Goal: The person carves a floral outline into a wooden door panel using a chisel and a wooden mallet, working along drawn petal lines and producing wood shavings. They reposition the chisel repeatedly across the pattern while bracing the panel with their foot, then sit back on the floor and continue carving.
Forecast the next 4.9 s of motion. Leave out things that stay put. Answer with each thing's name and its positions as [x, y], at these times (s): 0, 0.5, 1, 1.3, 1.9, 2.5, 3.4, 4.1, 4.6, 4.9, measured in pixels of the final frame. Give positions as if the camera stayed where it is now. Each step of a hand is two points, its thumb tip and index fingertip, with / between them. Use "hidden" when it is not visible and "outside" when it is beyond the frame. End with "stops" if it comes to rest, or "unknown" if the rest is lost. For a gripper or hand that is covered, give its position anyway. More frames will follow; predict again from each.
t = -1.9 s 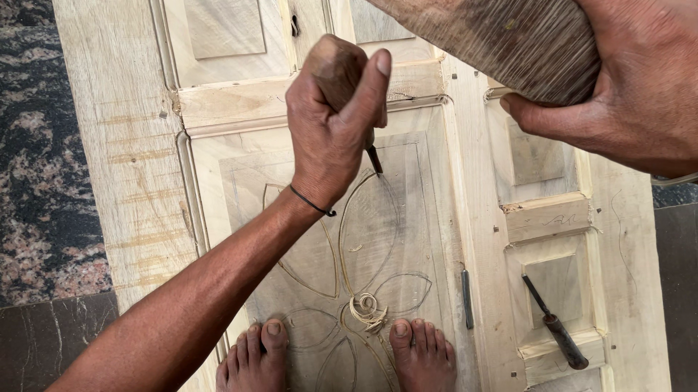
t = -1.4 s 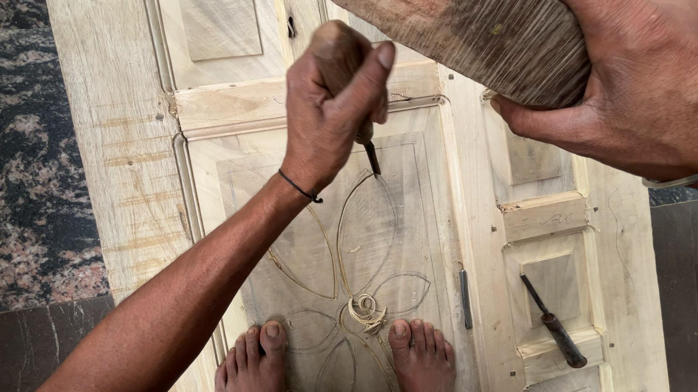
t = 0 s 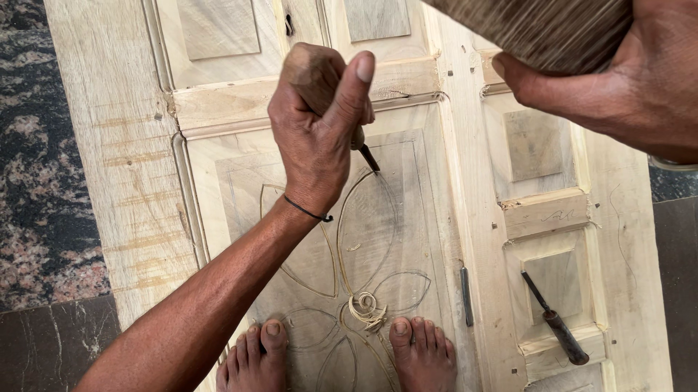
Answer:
wood-handled carving chisel: [333, 100] [332, 90] [346, 100] [345, 98] [344, 98] [344, 89] [362, 90] [372, 97] [382, 98] [384, 103]
wooden block mallet: [551, 27] outside hidden hidden hidden hidden [579, 8] outside outside outside
left hand: [363, 72]/[352, 93] [363, 54]/[356, 72] [355, 21]/[351, 52] [347, 15]/[344, 55] [341, 12]/[339, 51] [344, 10]/[340, 43] [371, 13]/[361, 40] [390, 18]/[379, 42] [402, 22]/[389, 47] [407, 25]/[394, 48]
right hand: [401, 334]/[402, 317] [402, 333]/[402, 316] [403, 336]/[403, 318] [404, 333]/[405, 319] [403, 330]/[405, 320] [401, 328]/[407, 321] [434, 208]/[442, 197] [434, 196]/[441, 183] [437, 193]/[444, 178] [433, 216]/[441, 201]

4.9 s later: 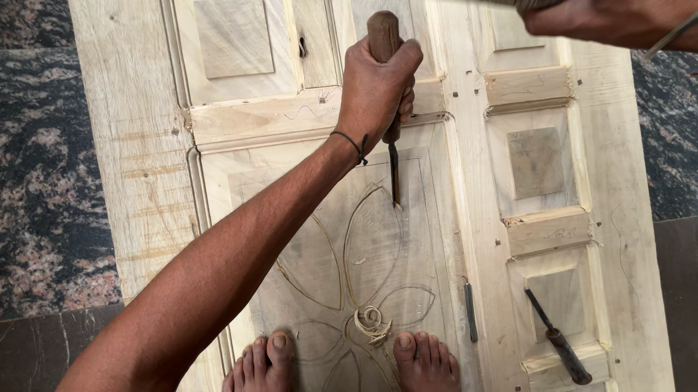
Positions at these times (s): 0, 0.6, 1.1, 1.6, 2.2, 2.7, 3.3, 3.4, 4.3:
wood-handled carving chisel: [392, 122] [395, 122] [398, 124] [402, 125] [402, 127] [405, 130] [406, 134] stops
wooden block mallet: [529, 3] [485, 14] [632, 72] [499, 19] [492, 24] [675, 80] [537, 25] [647, 93] [552, 22]
left hand: [415, 50]/[402, 71] [422, 56]/[410, 71] [426, 56]/[414, 71] [432, 66]/[419, 81] [430, 67]/[421, 79] [436, 71]/[424, 84] [439, 72]/[424, 87] stops
right hand: [437, 231]/[445, 217] [403, 339]/[408, 333] stops

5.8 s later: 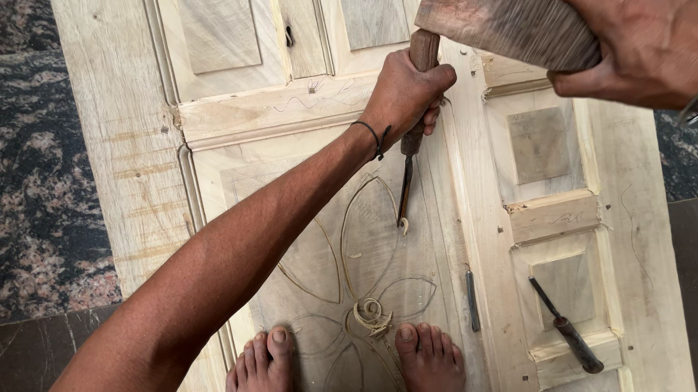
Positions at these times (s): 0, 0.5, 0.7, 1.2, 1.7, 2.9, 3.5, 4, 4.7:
wood-handled carving chisel: [413, 134] [418, 137] [421, 140] [427, 142] [433, 149] [442, 161] [447, 170] [454, 181] [454, 187]
wooden block mallet: [523, 29] [657, 94] [561, 34] [622, 43] [617, 42] [568, 80] [652, 164] [609, 93] [623, 92]
left hand: [447, 76]/[435, 90] [455, 80]/[443, 94] [458, 83]/[446, 97] [470, 89]/[454, 104] [481, 95]/[465, 109] [495, 113]/[475, 124] [510, 125]/[487, 139] [519, 139]/[495, 151] [524, 146]/[500, 155]

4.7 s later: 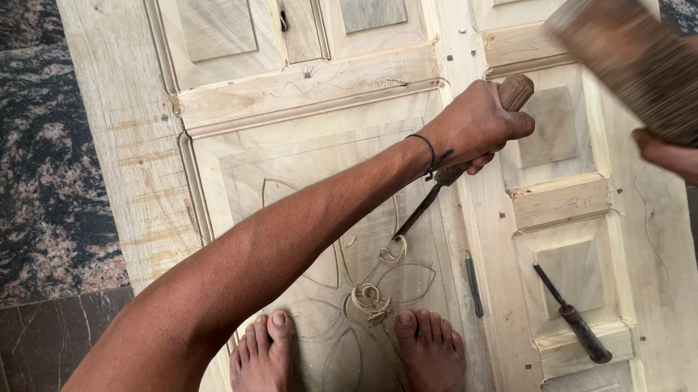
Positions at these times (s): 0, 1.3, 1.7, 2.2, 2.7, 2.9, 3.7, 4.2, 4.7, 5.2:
wood-handled carving chisel: [455, 170] [456, 189] [456, 199] [452, 199] [452, 202] [451, 200] [453, 205] [450, 204] [448, 208] [447, 214]
wooden block mallet: [638, 68] [621, 123] [664, 100] [653, 119] [646, 112] [596, 150] [631, 142] [648, 238] [616, 158] [650, 271]
left hand: [527, 126]/[501, 136] [533, 155]/[504, 165] [534, 164]/[501, 172] [529, 166]/[502, 171] [531, 168]/[503, 174] [528, 168]/[500, 177] [531, 173]/[505, 176] [532, 171]/[505, 175] [529, 175]/[503, 180] [528, 181]/[498, 184]

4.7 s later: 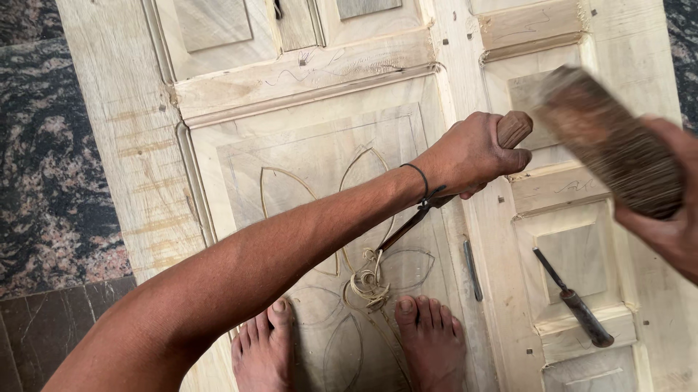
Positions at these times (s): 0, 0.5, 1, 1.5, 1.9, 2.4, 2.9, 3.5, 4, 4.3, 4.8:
wood-handled carving chisel: [445, 194] [444, 200] [441, 209] [440, 215] [441, 219] [440, 226] [420, 220] [441, 181] [442, 184] [498, 172] [530, 187]
wooden block mallet: [616, 142] [652, 255] [613, 168] [662, 282] [645, 272] [613, 194] [651, 210] [592, 237] [572, 248] [634, 217] [652, 276]
left hand: [525, 158]/[499, 164] [525, 164]/[495, 168] [528, 175]/[495, 180] [532, 188]/[499, 189] [530, 199]/[502, 199] [528, 208]/[505, 208] [517, 182]/[479, 191] [529, 145]/[471, 166] [533, 159]/[486, 172] [545, 190]/[516, 189] [552, 210]/[537, 204]

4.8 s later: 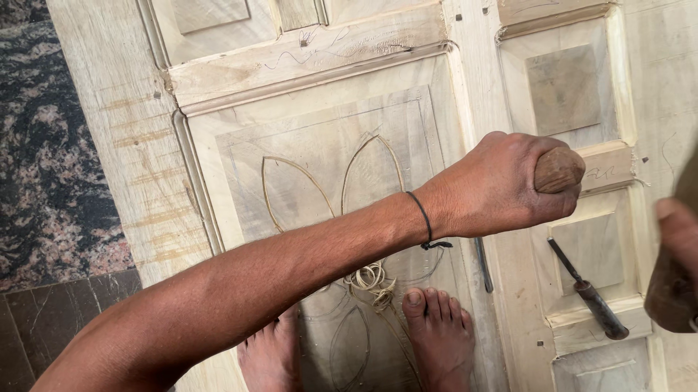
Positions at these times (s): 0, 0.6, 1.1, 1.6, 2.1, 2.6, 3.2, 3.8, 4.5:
wood-handled carving chisel: [551, 174] [548, 173] [528, 195] [548, 179] [533, 173] [543, 205] [538, 205] [540, 198] [539, 197]
wooden block mallet: [676, 267] [685, 284] [615, 201] [668, 277] [673, 218] [654, 194] [624, 204] [676, 188] [623, 214]
left hand: [575, 200]/[558, 193] [567, 201]/[549, 193] [550, 219]/[532, 210] [562, 216]/[545, 202] [564, 207]/[549, 193] [563, 240]/[552, 218] [555, 235]/[540, 223] [549, 232]/[530, 223] [549, 230]/[521, 222]

